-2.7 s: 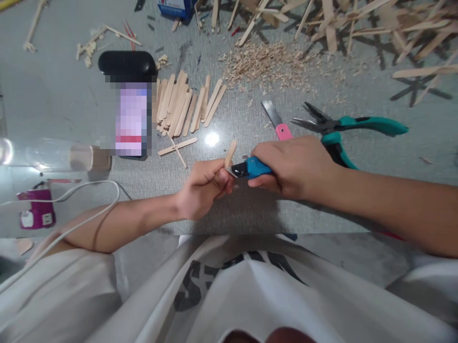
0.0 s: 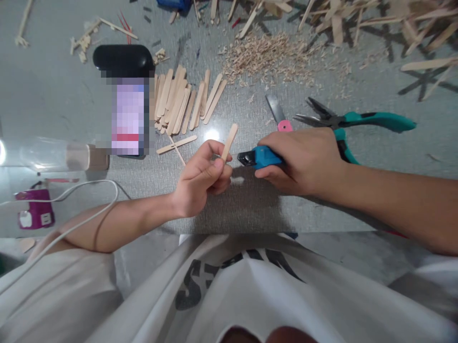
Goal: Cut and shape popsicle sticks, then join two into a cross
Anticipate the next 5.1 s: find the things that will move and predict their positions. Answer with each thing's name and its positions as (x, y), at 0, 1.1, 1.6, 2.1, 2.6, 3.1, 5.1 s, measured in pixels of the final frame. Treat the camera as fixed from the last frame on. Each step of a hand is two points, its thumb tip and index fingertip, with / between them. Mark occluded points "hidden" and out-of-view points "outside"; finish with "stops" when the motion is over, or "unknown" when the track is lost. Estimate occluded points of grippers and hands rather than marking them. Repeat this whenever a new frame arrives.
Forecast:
blue utility knife: (266, 157) (272, 153) (263, 159) (262, 160) (263, 160) (255, 156) hidden
left hand: (231, 155)/(223, 163) (236, 151)/(219, 165) (233, 152)/(219, 167) (234, 152)/(221, 167) (232, 152)/(221, 168) (230, 147)/(216, 165) (228, 145)/(218, 160)
right hand: (249, 173)/(253, 155) (260, 175)/(255, 149) (250, 177)/(252, 156) (251, 177)/(253, 154) (251, 179)/(256, 154) (235, 166)/(242, 152) unknown

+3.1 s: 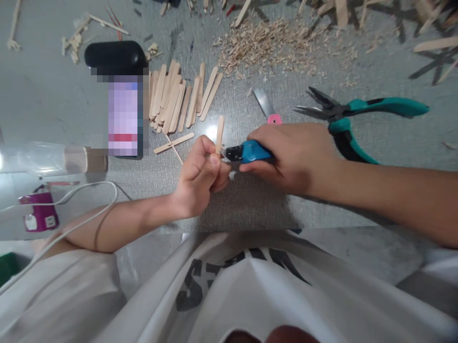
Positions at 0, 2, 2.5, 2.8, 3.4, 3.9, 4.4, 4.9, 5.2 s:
wooden popsicle stick: (219, 138) (221, 135) (213, 138) (212, 138) (210, 137) (208, 132) (212, 135) stops
blue utility knife: (254, 152) hidden (272, 148) (253, 148) (252, 147) stops
left hand: (225, 145)/(212, 163) (223, 143)/(215, 158) (217, 143)/(211, 158) (214, 143)/(208, 159) (218, 141)/(210, 160) (215, 137)/(208, 156) (216, 140)/(211, 159) stops

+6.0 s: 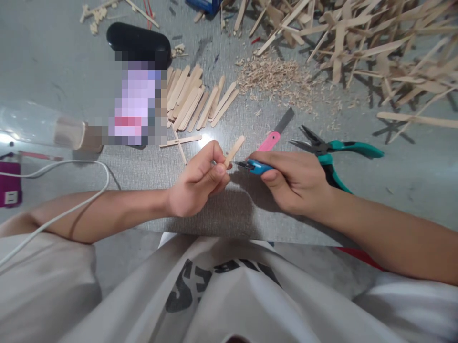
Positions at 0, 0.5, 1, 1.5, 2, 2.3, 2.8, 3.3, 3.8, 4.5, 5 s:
wooden popsicle stick: (233, 152) (232, 144) (231, 142) (233, 144) (234, 150) (231, 151) (227, 143) (231, 144) (233, 150) (229, 140) (234, 144)
blue utility knife: (260, 169) (266, 165) (260, 162) (261, 162) (259, 166) (256, 167) (257, 158) (255, 161) (257, 164) stops
left hand: (232, 163)/(217, 171) (232, 153)/(218, 164) (230, 149)/(215, 162) (234, 150)/(218, 162) (235, 159)/(217, 169) (232, 163)/(215, 171) (231, 146)/(215, 161) (235, 149)/(215, 162) (235, 156)/(219, 173) (233, 146)/(217, 161) (233, 149)/(218, 161)
right hand: (260, 176)/(244, 171) (261, 177)/(247, 164) (248, 173)/(245, 157) (251, 174)/(244, 160) (256, 176)/(243, 166) (252, 178)/(237, 159) (246, 174)/(244, 141) (249, 175)/(240, 149) (253, 178)/(240, 153) (246, 172)/(242, 149) (254, 173)/(242, 153)

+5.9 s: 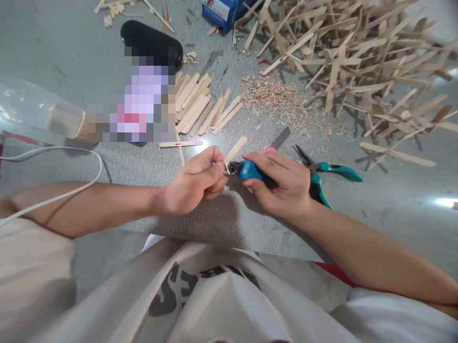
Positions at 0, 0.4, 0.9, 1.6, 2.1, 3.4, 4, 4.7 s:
blue utility knife: (251, 171) (256, 174) (256, 178) (255, 171) (256, 174) (253, 171) (261, 171) (259, 173)
right hand: (241, 184)/(237, 159) (248, 186)/(241, 163) (250, 187)/(237, 171) (242, 179)/(245, 156) (248, 185)/(241, 163) (240, 179)/(243, 160) (252, 183)/(244, 164) (252, 187)/(241, 164)

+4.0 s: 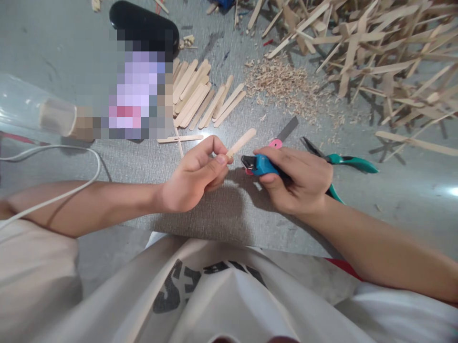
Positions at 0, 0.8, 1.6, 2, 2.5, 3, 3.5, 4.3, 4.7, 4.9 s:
wooden popsicle stick: (239, 145) (238, 148) (237, 155) (239, 151) (237, 139) (240, 142) (241, 144) (239, 142) (235, 137) (236, 137)
blue utility knife: (266, 166) (263, 168) (261, 174) (260, 173) (267, 165) (265, 164) (264, 166) (261, 163) (267, 160) (265, 162)
left hand: (246, 151)/(220, 162) (248, 161)/(221, 172) (237, 177)/(220, 181) (242, 175)/(219, 175) (240, 151)/(220, 161) (239, 154)/(220, 162) (242, 157)/(220, 163) (248, 150)/(220, 163) (245, 145)/(219, 160) (246, 147)/(219, 159)
right hand: (255, 178)/(247, 158) (255, 183)/(243, 158) (253, 186)/(241, 163) (259, 183)/(245, 182) (256, 179)/(247, 159) (254, 177)/(246, 158) (254, 180)/(246, 159) (242, 176)/(248, 154) (246, 169)/(253, 149) (249, 177)/(252, 150)

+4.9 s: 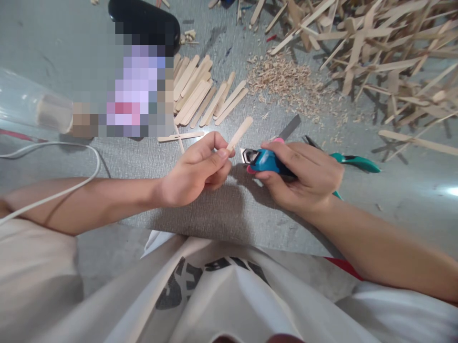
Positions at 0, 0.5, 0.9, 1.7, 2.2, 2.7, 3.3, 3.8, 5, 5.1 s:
wooden popsicle stick: (238, 135) (241, 142) (243, 147) (239, 137) (240, 137) (240, 137) (243, 144) (244, 149) (236, 138) (236, 140)
blue utility knife: (268, 161) (265, 165) (262, 171) (261, 163) (262, 163) (265, 162) (264, 167) (263, 168) (269, 162) (264, 164)
left hand: (249, 145)/(220, 157) (251, 152)/(222, 166) (251, 169)/(222, 170) (244, 145)/(219, 158) (247, 143)/(220, 159) (247, 144)/(221, 159) (247, 150)/(221, 163) (252, 154)/(221, 166) (248, 149)/(219, 164) (248, 148)/(218, 163)
right hand: (251, 175)/(254, 148) (254, 178)/(246, 154) (252, 183)/(240, 166) (250, 177)/(245, 161) (252, 176)/(247, 159) (255, 176)/(249, 159) (254, 182)/(248, 165) (255, 183)/(245, 167) (253, 179)/(252, 147) (253, 180)/(250, 150)

